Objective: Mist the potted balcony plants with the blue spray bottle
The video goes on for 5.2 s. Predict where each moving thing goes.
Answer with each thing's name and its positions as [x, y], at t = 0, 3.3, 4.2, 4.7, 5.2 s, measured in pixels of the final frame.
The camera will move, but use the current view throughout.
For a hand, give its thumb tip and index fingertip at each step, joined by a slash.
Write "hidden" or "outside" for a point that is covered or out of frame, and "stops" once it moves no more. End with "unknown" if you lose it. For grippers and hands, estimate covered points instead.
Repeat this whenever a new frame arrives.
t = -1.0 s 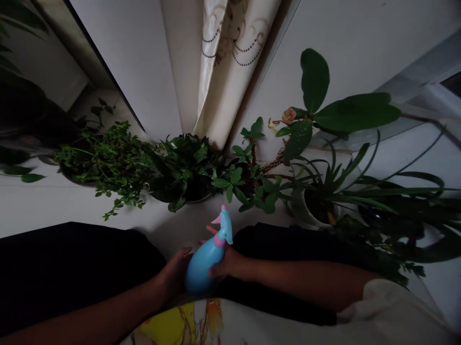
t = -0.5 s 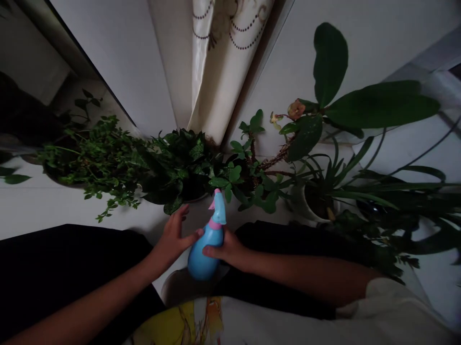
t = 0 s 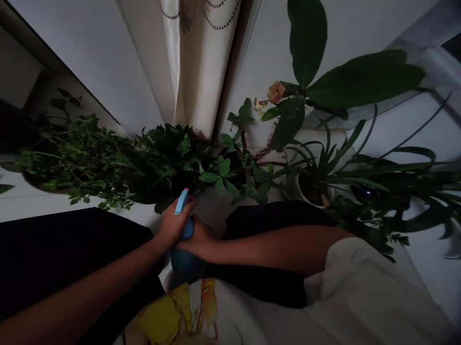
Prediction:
blue spray bottle: [185, 241] [191, 230] [171, 256] [176, 251] [174, 240]
right hand: [171, 248]/[184, 225] [180, 244]/[190, 218] [155, 251]/[167, 238] [164, 247]/[173, 238] [162, 237]/[170, 221]

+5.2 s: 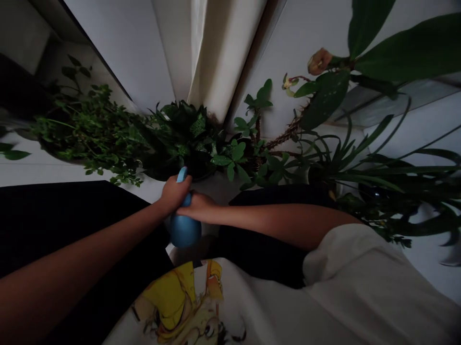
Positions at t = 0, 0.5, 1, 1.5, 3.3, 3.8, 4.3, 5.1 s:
blue spray bottle: [185, 217] [188, 210] [187, 202] [196, 208] [199, 229] [209, 214] [208, 216] [191, 223]
left hand: [189, 178]/[188, 187] [199, 190]/[201, 179] [183, 168]/[194, 165] unknown

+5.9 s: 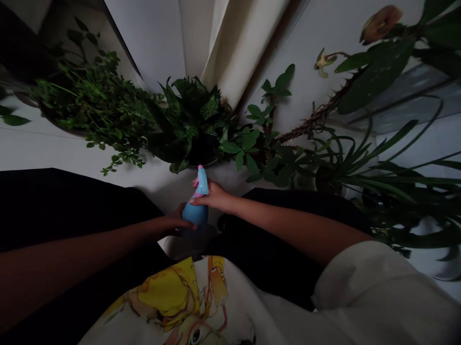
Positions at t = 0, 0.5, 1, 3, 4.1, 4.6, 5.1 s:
blue spray bottle: [197, 208] [197, 211] [200, 207] [194, 217] [196, 195] [194, 201] [206, 167]
left hand: [198, 226]/[194, 206] [198, 232]/[195, 210] [198, 222]/[198, 204] [200, 197]/[201, 186] [204, 196]/[203, 188] [202, 202]/[201, 194] [201, 170]/[201, 147]
right hand: [188, 204]/[194, 185] [188, 207]/[193, 190] [192, 207]/[194, 197] [185, 221]/[188, 208] unknown

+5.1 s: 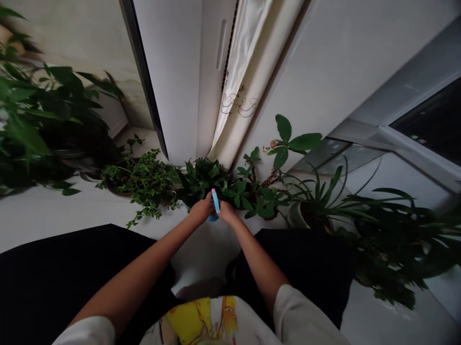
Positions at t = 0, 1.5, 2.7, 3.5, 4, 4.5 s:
blue spray bottle: [215, 208] [211, 205] [211, 207] [212, 207] [213, 208] [219, 219]
left hand: [212, 209]/[211, 194] [208, 199]/[211, 200] [213, 204]/[209, 205] [209, 199]/[207, 205] [210, 202]/[209, 206] [201, 228]/[205, 231]
right hand: [209, 214]/[208, 205] [207, 202]/[208, 198] [209, 201]/[209, 198] [208, 200]/[208, 198] [208, 201]/[209, 193] [218, 210]/[218, 200]

